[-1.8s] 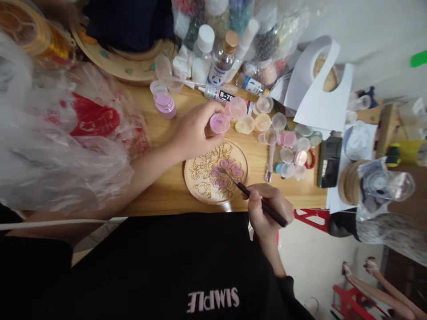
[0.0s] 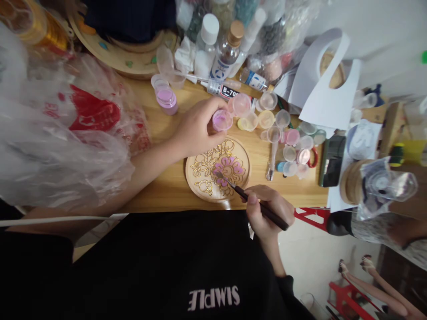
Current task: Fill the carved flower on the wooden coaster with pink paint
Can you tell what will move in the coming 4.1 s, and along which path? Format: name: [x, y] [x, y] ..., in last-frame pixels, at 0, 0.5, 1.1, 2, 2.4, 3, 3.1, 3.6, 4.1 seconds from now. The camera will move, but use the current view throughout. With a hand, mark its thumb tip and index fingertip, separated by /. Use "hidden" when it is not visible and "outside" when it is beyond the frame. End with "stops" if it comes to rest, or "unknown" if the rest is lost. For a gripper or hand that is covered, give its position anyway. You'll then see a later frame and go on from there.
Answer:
small pink paint pot with hinged lid: [222, 120] [221, 121] [219, 119] [207, 115] [205, 112] [205, 113] [206, 112] [207, 115] [218, 129]
palette knife with dark wooden handle: [250, 199] [251, 199] [283, 185] [274, 164] [269, 151] [253, 147] [253, 145] [251, 145] [273, 170]
left hand: [218, 130]/[225, 115] [218, 129]/[224, 117] [216, 128]/[221, 116] [209, 122]/[207, 114] [210, 120]/[204, 114] [210, 120]/[203, 113] [210, 120]/[204, 113] [208, 120]/[202, 103] [296, 231]/[292, 222]
right hand: [249, 192]/[248, 203] [251, 192]/[248, 203] [294, 181]/[281, 186] unknown

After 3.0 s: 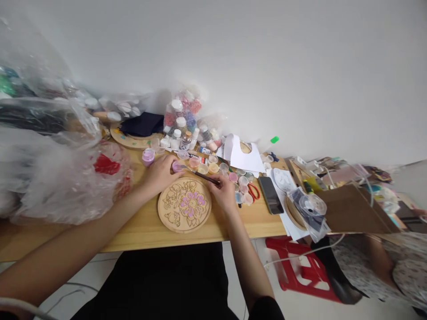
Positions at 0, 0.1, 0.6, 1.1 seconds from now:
left hand: [180, 171]/[176, 166] [181, 171]/[176, 166] [179, 171]/[175, 161] [233, 220]/[233, 219]
right hand: [207, 182]/[208, 179] [208, 182]/[208, 179] [208, 184]/[204, 179] [200, 140]/[199, 143]

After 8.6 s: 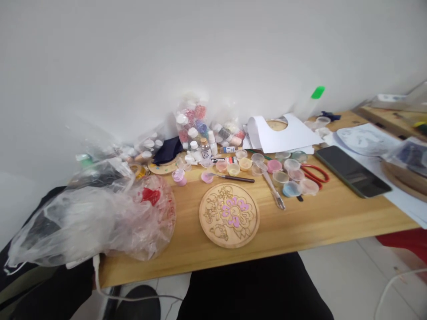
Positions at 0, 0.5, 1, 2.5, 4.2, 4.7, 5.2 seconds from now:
small pink paint pot with hinged lid: [207, 177] [207, 177] [207, 177] [215, 186] [237, 182] [233, 188] [231, 195]
palette knife with dark wooden handle: [234, 178] [234, 178] [234, 178] [249, 202] hidden [313, 194] [296, 203]

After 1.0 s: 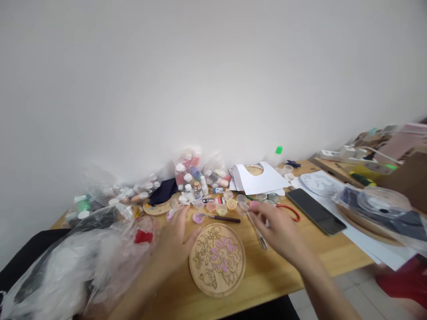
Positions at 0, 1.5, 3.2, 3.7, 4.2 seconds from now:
small pink paint pot with hinged lid: [199, 217] [206, 227] [222, 224] [221, 230] [219, 237]
palette knife with dark wooden handle: [222, 218] [236, 243] hidden [275, 233] [270, 242]
left hand: [194, 224]/[190, 210] [202, 223]/[201, 215] [221, 211]/[222, 196] [219, 221]/[219, 206] [225, 227]/[219, 216]
right hand: [246, 216]/[242, 219] [245, 243]/[236, 241] unknown

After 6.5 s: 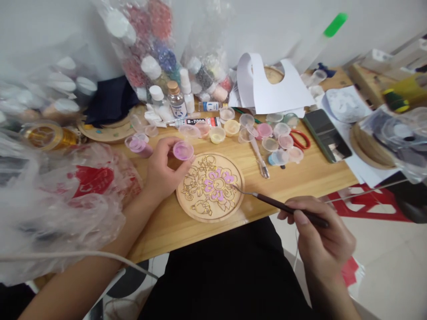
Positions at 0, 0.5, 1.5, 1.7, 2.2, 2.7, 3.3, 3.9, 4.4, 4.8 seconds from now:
small pink paint pot with hinged lid: [183, 151] [183, 151] [184, 151] [184, 151] [184, 151] [184, 151] [184, 150] [187, 159] [205, 169] [216, 174]
palette knife with dark wooden handle: [277, 204] [274, 209] [274, 211] [274, 212] [274, 211] [273, 211] [286, 204] [278, 188] [315, 215] [356, 225]
left hand: [189, 157]/[182, 143] [189, 158]/[182, 144] [191, 157]/[184, 144] [190, 156]/[183, 144] [190, 158]/[182, 144] [192, 157]/[184, 145] [191, 158]/[184, 142] [194, 162]/[188, 150] [207, 164]/[224, 156] [221, 170]/[238, 157]
right hand: [290, 209]/[285, 205] [288, 214]/[282, 214] [287, 221]/[280, 220] [287, 221]/[281, 220] [287, 219]/[282, 220] [285, 220]/[280, 221] [308, 209]/[308, 207] [304, 182]/[292, 189] [322, 227]/[326, 230] [354, 231]/[344, 238]

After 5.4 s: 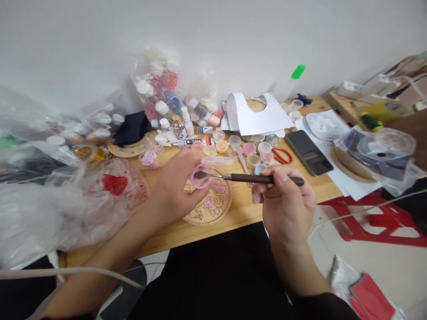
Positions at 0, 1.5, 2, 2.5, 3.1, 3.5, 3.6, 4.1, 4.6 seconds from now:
small pink paint pot with hinged lid: [201, 176] [182, 161] stops
palette knife with dark wooden handle: [249, 178] [252, 202] [247, 205] stops
left hand: [207, 176]/[208, 172] [191, 165]/[185, 159] [191, 164]/[185, 159] [191, 164]/[184, 159] [191, 164]/[184, 159] [190, 165]/[184, 160] [191, 164]/[183, 160] [191, 164]/[184, 160] [194, 161]/[184, 160]
right hand: [275, 165]/[263, 179] [262, 199]/[259, 204] [258, 204]/[254, 206] [257, 204]/[254, 206] [256, 208]/[254, 208] stops

